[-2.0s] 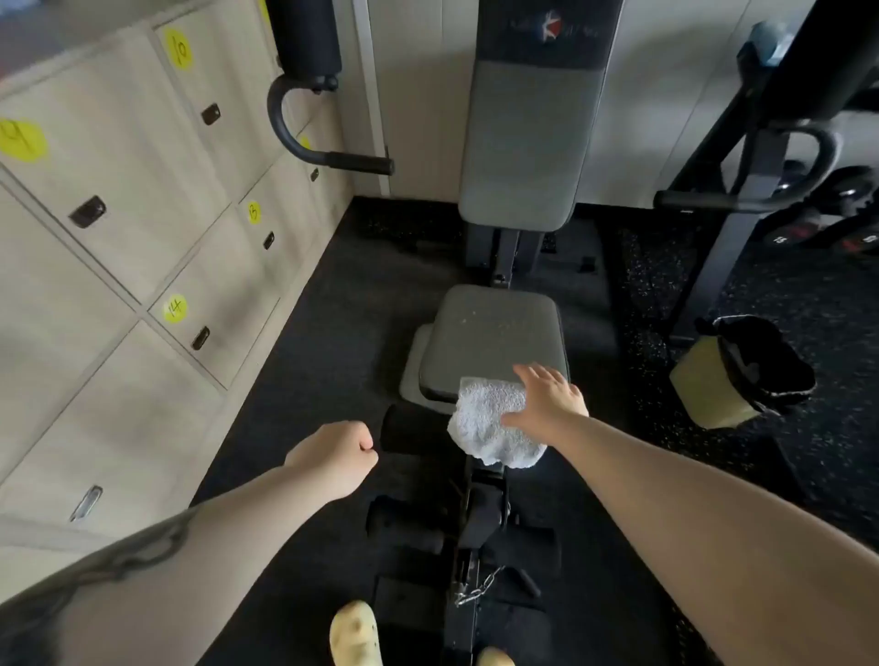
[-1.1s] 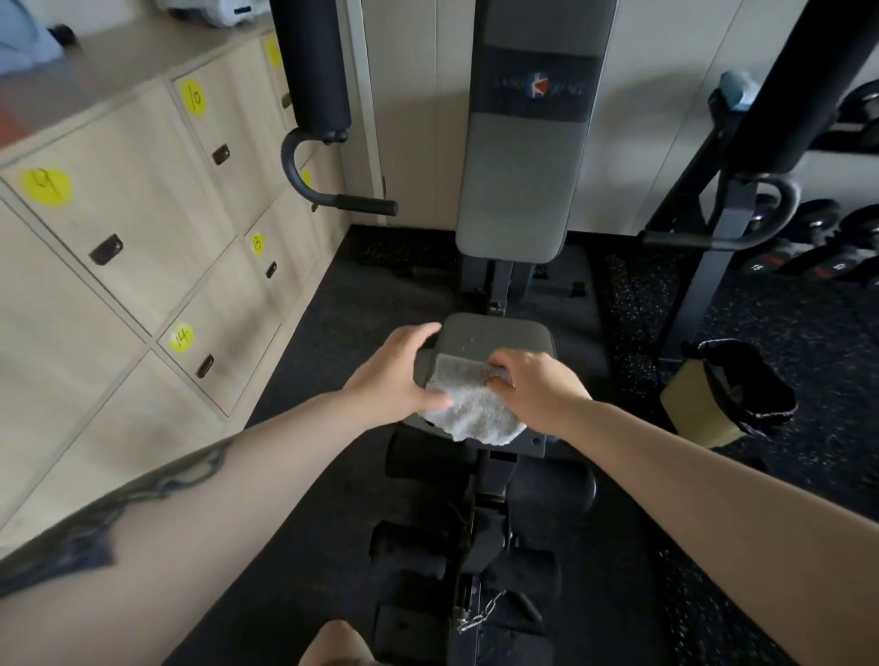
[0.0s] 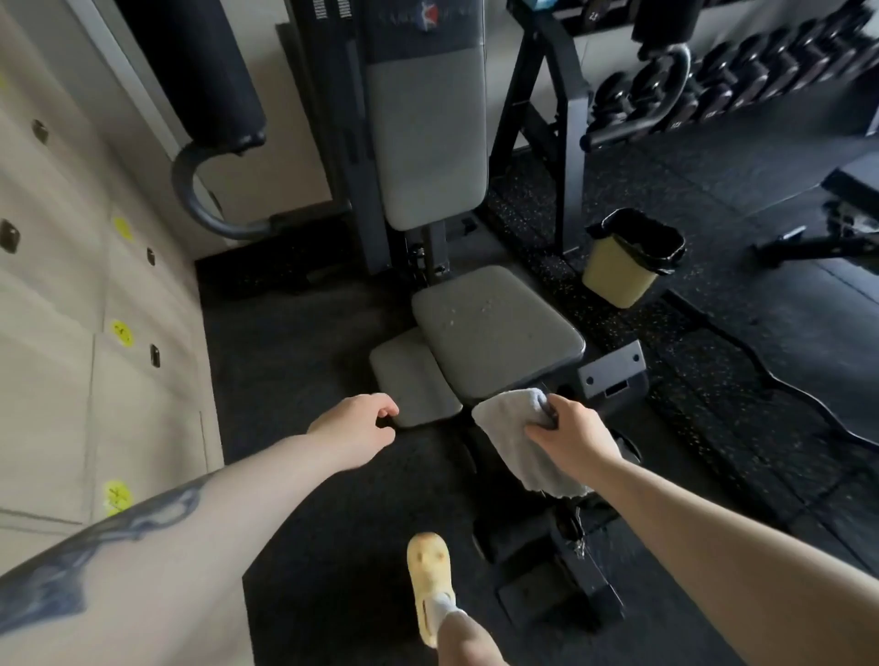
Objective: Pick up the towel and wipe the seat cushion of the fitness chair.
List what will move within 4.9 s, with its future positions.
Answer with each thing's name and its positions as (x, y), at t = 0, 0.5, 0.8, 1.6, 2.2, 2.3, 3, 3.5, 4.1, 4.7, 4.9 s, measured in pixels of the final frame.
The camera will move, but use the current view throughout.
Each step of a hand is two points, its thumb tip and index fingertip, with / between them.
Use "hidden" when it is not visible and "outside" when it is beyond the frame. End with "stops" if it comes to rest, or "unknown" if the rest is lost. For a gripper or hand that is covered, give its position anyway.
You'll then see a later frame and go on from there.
small grey towel: (526, 439) (482, 384) (497, 316) (486, 361) (494, 383) (524, 372) (517, 352) (518, 349) (519, 354) (531, 338) (504, 354)
left hand: (391, 426)/(398, 406) (404, 351)/(413, 347) (411, 333)/(419, 329) (422, 345)/(432, 338) (429, 349)/(441, 342) (433, 349)/(444, 341) (464, 355)/(433, 320) (475, 361)/(427, 323) (464, 359)/(429, 316) (463, 360)/(434, 323) (459, 379)/(456, 357)
right hand: (531, 421)/(536, 422) (487, 371)/(489, 375) (506, 313)/(505, 297) (468, 370)/(469, 349) (475, 408)/(478, 380) (508, 388)/(515, 366) (499, 364)/(505, 341) (502, 358)/(505, 337) (506, 367)/(503, 346) (513, 343)/(519, 323) (488, 368)/(487, 345)

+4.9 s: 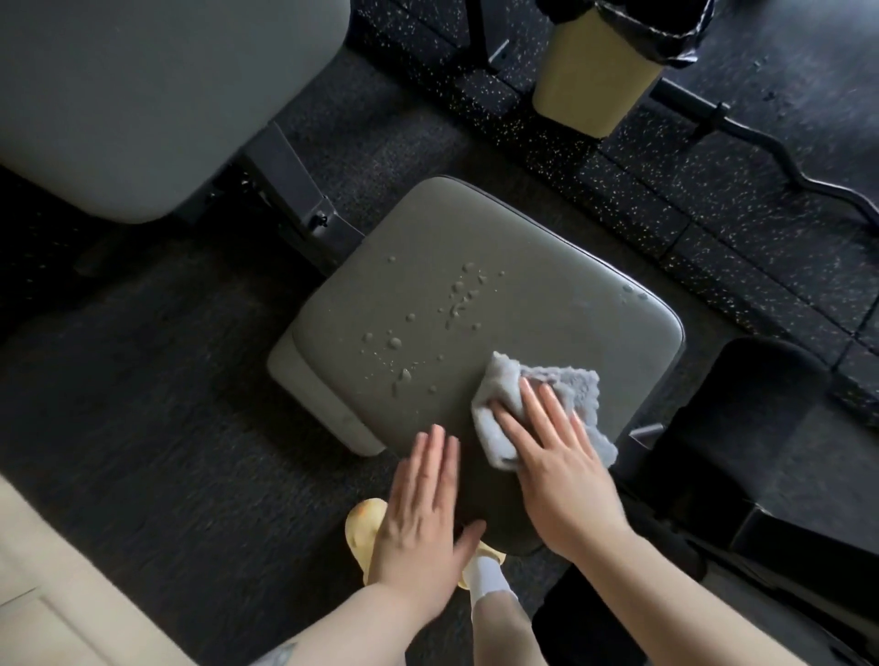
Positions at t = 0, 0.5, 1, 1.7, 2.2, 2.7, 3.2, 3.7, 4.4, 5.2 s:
small grey towel: (540, 411) (558, 431) (619, 357) (598, 343) (556, 329) (604, 348) (641, 348) (595, 401) (548, 460) (455, 425)
left hand: (482, 521)/(446, 448) (477, 529)/(463, 455) (480, 523)/(474, 448) (493, 497)/(514, 426) (503, 487)/(526, 421) (489, 497)/(515, 433) (488, 493)/(515, 429) (479, 507)/(503, 440) (406, 537)/(443, 477) (335, 363)/(320, 313)
right hand: (525, 463)/(500, 405) (541, 488)/(522, 430) (604, 407)/(588, 358) (578, 377)/(564, 318) (543, 362)/(519, 307) (600, 394)/(573, 327) (625, 398)/(615, 327) (580, 447)/(577, 377) (536, 535)/(513, 466) (439, 470)/(418, 413)

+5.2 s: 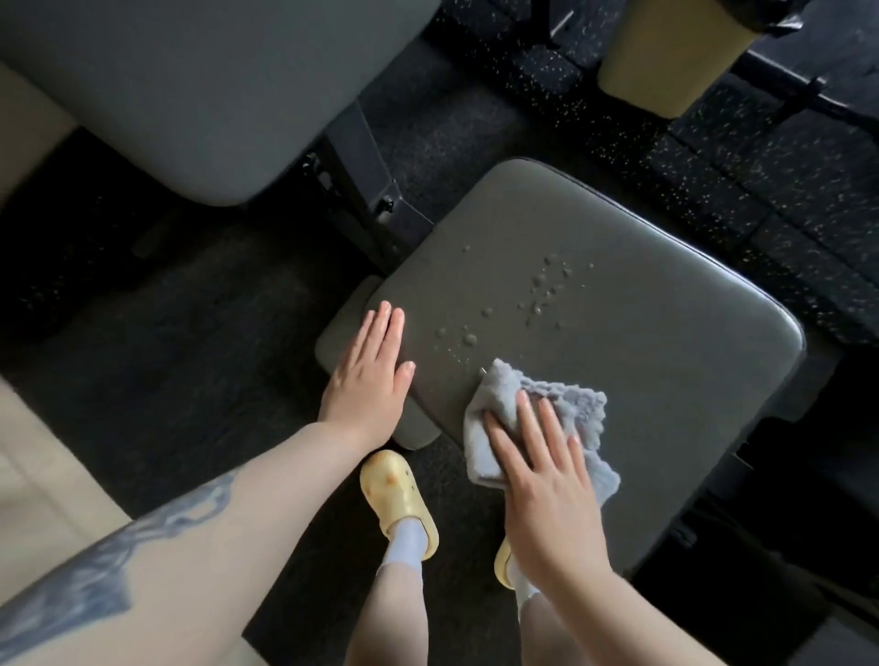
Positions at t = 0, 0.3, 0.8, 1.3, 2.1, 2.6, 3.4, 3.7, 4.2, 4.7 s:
small grey towel: (537, 430) (561, 390) (529, 391) (521, 360) (579, 435) (525, 414) (521, 430) (571, 374) (591, 367) (566, 385)
left hand: (406, 357)/(391, 303) (404, 354)/(391, 303) (408, 368)/(393, 317) (396, 370)/(395, 318) (517, 477)/(449, 436) (520, 467)/(448, 428) (508, 463)/(437, 426) (529, 465)/(449, 391) (531, 447)/(483, 373) (530, 439)/(491, 370)
right hand: (519, 477)/(496, 415) (535, 429)/(521, 375) (514, 435)/(489, 381) (517, 403)/(482, 360) (565, 481)/(526, 432) (544, 459)/(475, 438) (507, 480)/(465, 442) (560, 417)/(520, 368) (572, 403)/(543, 350) (564, 428)/(517, 382)

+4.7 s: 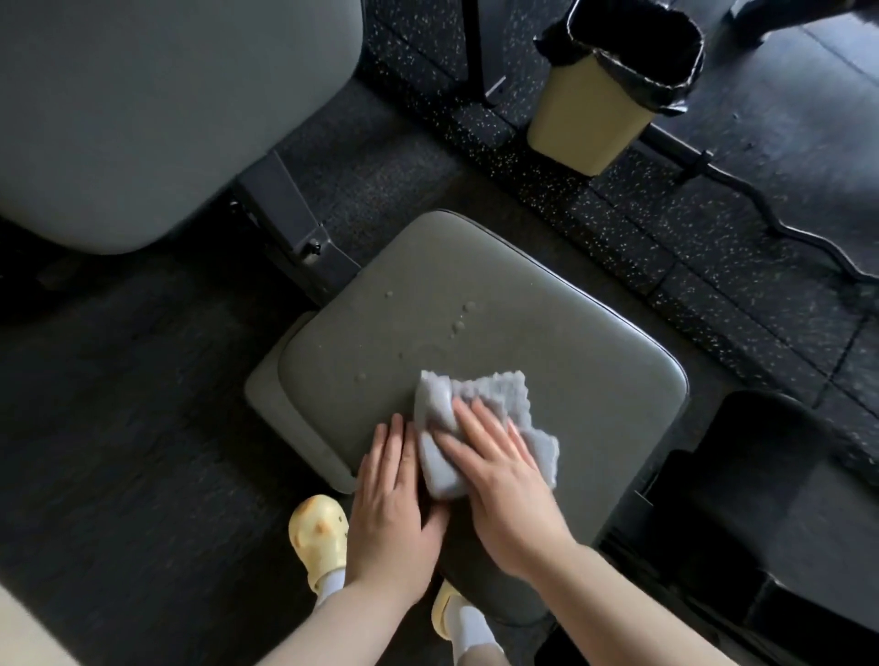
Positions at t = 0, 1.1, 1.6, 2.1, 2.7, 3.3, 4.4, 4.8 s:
small grey towel: (482, 431) (513, 336) (599, 413) (507, 409) (574, 473) (539, 426) (453, 317) (408, 371)
left hand: (445, 487)/(405, 419) (430, 504)/(427, 435) (425, 506)/(412, 436) (419, 509)/(413, 440) (415, 503)/(411, 435) (421, 489)/(420, 434) (407, 501)/(406, 436) (407, 507)/(397, 451)
right hand: (477, 476)/(433, 429) (505, 374)/(480, 328) (552, 450)/(565, 401) (482, 448)/(475, 403) (615, 425)/(615, 388) (486, 421)/(504, 380) (419, 341)/(411, 293) (411, 403)/(367, 385)

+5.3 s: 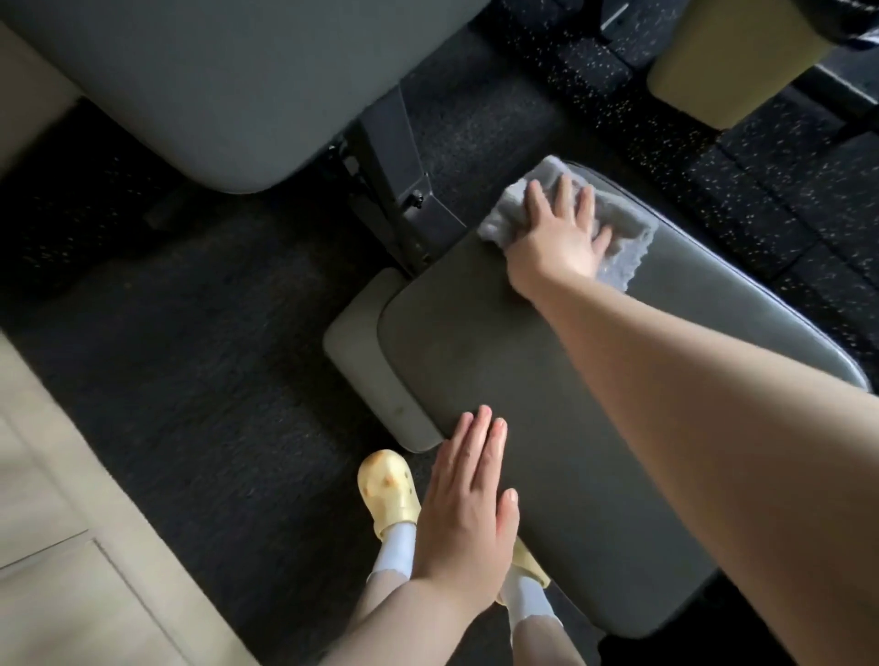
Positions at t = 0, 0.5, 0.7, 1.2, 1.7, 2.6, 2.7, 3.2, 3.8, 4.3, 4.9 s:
small grey towel: (569, 227) (558, 217) (535, 245) (667, 265) (561, 283) (547, 443) (516, 382) (540, 316) (485, 233) (569, 210) (478, 329)
left hand: (507, 487)/(499, 418) (507, 483)/(503, 415) (495, 448)/(495, 389) (490, 445)/(495, 388) (475, 429)/(465, 377) (439, 310)/(425, 285) (443, 308)/(423, 283) (430, 300)/(407, 280) (414, 322)/(388, 301) (423, 332)/(393, 312) (411, 325)/(399, 319)
right hand: (519, 239)/(537, 177) (512, 238)/(514, 186) (506, 270)/(484, 230) (613, 252)/(661, 211) (517, 310)/(507, 257) (504, 477)/(493, 419) (443, 407)/(455, 341) (496, 346)/(485, 294) (437, 266)/(427, 215) (522, 236)/(520, 189) (419, 356)/(420, 300)

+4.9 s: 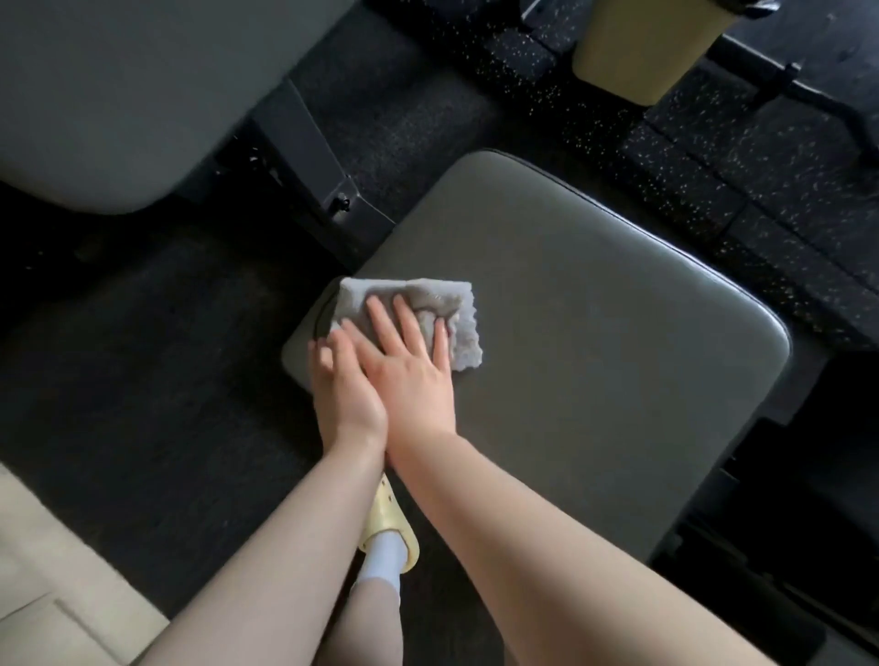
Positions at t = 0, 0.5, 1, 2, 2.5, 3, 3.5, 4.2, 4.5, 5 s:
small grey towel: (408, 325) (614, 459) (579, 469) (437, 265) (364, 304) (451, 327) (411, 364) (628, 494) (582, 481) (665, 360)
left hand: (339, 330)/(333, 326) (490, 415)/(454, 352) (484, 408)/(453, 342) (427, 387)/(396, 331) (387, 401)/(357, 356) (345, 389)/(340, 348) (358, 311)/(328, 286) (477, 390)/(446, 327) (474, 391)/(441, 328) (469, 383)/(444, 322)
right hand: (355, 361)/(349, 304) (557, 485)/(571, 418) (524, 511)/(532, 435) (404, 301)/(387, 244) (338, 354)/(310, 314) (416, 372)/(400, 314) (348, 412)/(345, 350) (570, 519)/(581, 453) (536, 522)/(529, 453) (610, 388)/(612, 327)

